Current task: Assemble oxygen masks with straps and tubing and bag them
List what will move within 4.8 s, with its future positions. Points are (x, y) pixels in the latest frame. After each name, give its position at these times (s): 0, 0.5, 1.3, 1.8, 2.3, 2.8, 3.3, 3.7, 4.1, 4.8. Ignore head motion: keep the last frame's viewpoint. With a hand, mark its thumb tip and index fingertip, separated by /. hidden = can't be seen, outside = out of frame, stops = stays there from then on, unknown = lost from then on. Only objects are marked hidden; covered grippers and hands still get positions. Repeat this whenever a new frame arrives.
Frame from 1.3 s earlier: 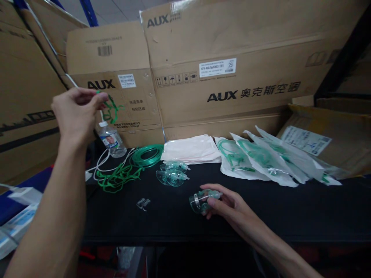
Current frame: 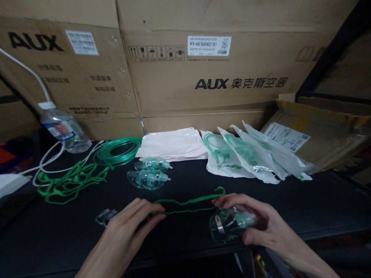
clear green oxygen mask: (230, 225) (234, 229) (212, 233) (214, 204) (211, 197) (213, 195) (214, 196) (214, 196) (214, 197) (204, 196)
green elastic strap: (188, 204) (178, 210) (184, 204) (181, 213) (177, 211) (190, 209) (187, 213) (188, 206) (188, 196) (192, 205)
left hand: (162, 216)/(166, 214) (161, 235)/(160, 222) (195, 188)/(193, 189) (192, 180)/(193, 195) (189, 176)/(191, 184) (196, 199)/(200, 196) (202, 204)/(207, 209) (200, 204)/(206, 208) (201, 207)/(208, 211) (204, 211)/(198, 184)
right hand: (242, 236)/(223, 208) (249, 237)/(226, 213) (212, 219)/(195, 201) (219, 192)/(208, 197) (213, 197)/(214, 193) (215, 191)/(208, 187) (214, 196)/(210, 194) (212, 197)/(213, 195) (210, 203)/(212, 197) (209, 210)/(202, 206)

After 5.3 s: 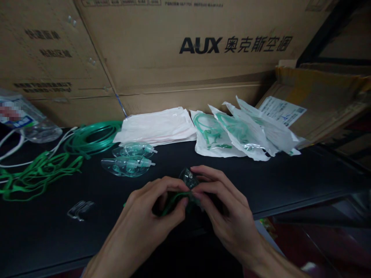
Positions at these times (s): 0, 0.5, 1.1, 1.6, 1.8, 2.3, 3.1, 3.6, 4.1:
clear green oxygen mask: (188, 182) (189, 186) (198, 184) (199, 185) (199, 187) (196, 194) (189, 199) (189, 195) (192, 188)
green elastic strap: (174, 199) (169, 202) (170, 210) (170, 202) (173, 198) (171, 205) (165, 209) (177, 191) (180, 195)
left hand: (181, 199)/(187, 192) (174, 196)/(182, 189) (155, 188)/(166, 185) (167, 194)/(168, 192) (172, 197)/(171, 198) (174, 195)/(178, 196) (173, 191)/(176, 195) (182, 201)/(185, 208) (185, 202)/(189, 195)
right hand: (197, 193)/(193, 195) (200, 185)/(195, 167) (195, 193)/(189, 181) (196, 196)/(188, 180) (195, 197)/(187, 180) (194, 208)/(184, 185) (193, 213)/(178, 191) (190, 198)/(186, 201) (195, 197)/(189, 202)

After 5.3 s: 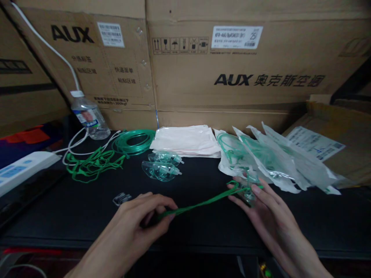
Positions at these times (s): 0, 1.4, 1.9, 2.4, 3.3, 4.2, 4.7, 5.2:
clear green oxygen mask: (246, 188) (242, 191) (243, 192) (303, 233) (243, 194) (247, 194) (247, 197) (246, 197)
green elastic strap: (200, 205) (203, 197) (205, 200) (248, 253) (199, 208) (202, 212) stops
coiled green tubing: hidden (139, 139) (123, 106) (130, 120) (139, 138) (139, 137) (138, 137) (129, 94)
left hand: (170, 212)/(178, 209) (144, 140)/(141, 138) (126, 94)/(121, 100) unknown
right hand: (251, 183)/(247, 178) (246, 189)/(235, 182) (249, 191)/(237, 182) (320, 219)/(286, 213) (244, 187)/(240, 182) (245, 192)/(240, 186) (247, 193)/(242, 187) (245, 189)/(238, 186)

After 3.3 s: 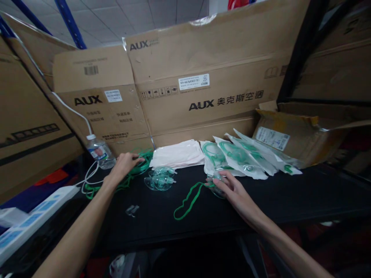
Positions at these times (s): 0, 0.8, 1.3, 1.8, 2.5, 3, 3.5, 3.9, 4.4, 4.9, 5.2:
clear green oxygen mask: (217, 185) (217, 184) (217, 186) (218, 186) (231, 187) (244, 188) (263, 216) (237, 212) (239, 217) (234, 229) (232, 230)
green elastic strap: (188, 202) (188, 202) (188, 202) (188, 203) (204, 196) (215, 198) (266, 251) (235, 241) (228, 236) hidden hidden
coiled green tubing: (141, 161) (141, 159) (140, 160) (131, 133) (190, 195) (197, 205) (198, 201) (199, 208) (198, 200) stops
left hand: (143, 159)/(140, 158) (148, 160)/(145, 158) (149, 158)/(147, 155) (136, 126)/(133, 124) (196, 227)/(200, 214) (200, 238)/(201, 229) (181, 226)/(193, 223) (168, 214)/(181, 219) (175, 206)/(188, 201) (180, 199)/(179, 195) (181, 202)/(184, 200)
right hand: (214, 179)/(216, 177) (212, 181)/(215, 180) (212, 182)/(215, 181) (213, 180)/(214, 180) (227, 190)/(225, 175) (240, 192)/(238, 178) (250, 217)/(245, 208) (230, 220)/(222, 209) (231, 222)/(224, 207) (230, 236)/(215, 208) (229, 235)/(213, 210)

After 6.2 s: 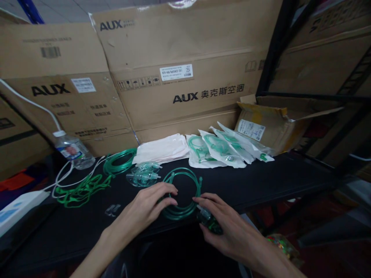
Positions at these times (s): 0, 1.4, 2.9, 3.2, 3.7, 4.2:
clear green oxygen mask: (208, 219) (200, 191) (186, 178) (199, 174) (206, 180) (217, 178)
green elastic strap: hidden (207, 233) (197, 220) (199, 222) (209, 222) (214, 210)
coiled green tubing: (180, 193) (183, 204) (177, 197) (179, 198) (177, 191) (188, 170)
left hand: (169, 198)/(176, 198) (182, 187)/(187, 184) (176, 181)/(177, 169) (180, 181)/(180, 174) (179, 168)/(181, 166) (179, 172)/(178, 182)
right hand: (206, 225)/(191, 203) (191, 201)/(192, 195) (180, 177)/(181, 181) (192, 175)/(193, 178) (191, 183)/(199, 186) (199, 157)/(205, 163)

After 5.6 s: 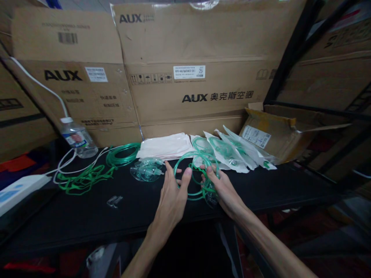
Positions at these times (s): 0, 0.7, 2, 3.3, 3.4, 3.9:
clear green oxygen mask: (211, 194) (215, 195) (215, 192) (248, 269) (246, 271) (232, 271)
green elastic strap: (200, 178) (211, 190) (214, 191) hidden hidden hidden
coiled green tubing: (196, 175) (204, 186) (212, 191) (236, 247) (235, 250) (221, 250)
white and clear packaging bag: (165, 145) (165, 145) hidden (183, 182) (183, 183) (181, 180)
left hand: (188, 173)/(171, 160) (202, 178)/(201, 185) unknown
right hand: (205, 166)/(202, 170) (200, 171)/(201, 183) (207, 168)/(209, 176) (218, 246)/(222, 250) (217, 251)/(221, 254) (207, 257)/(194, 241)

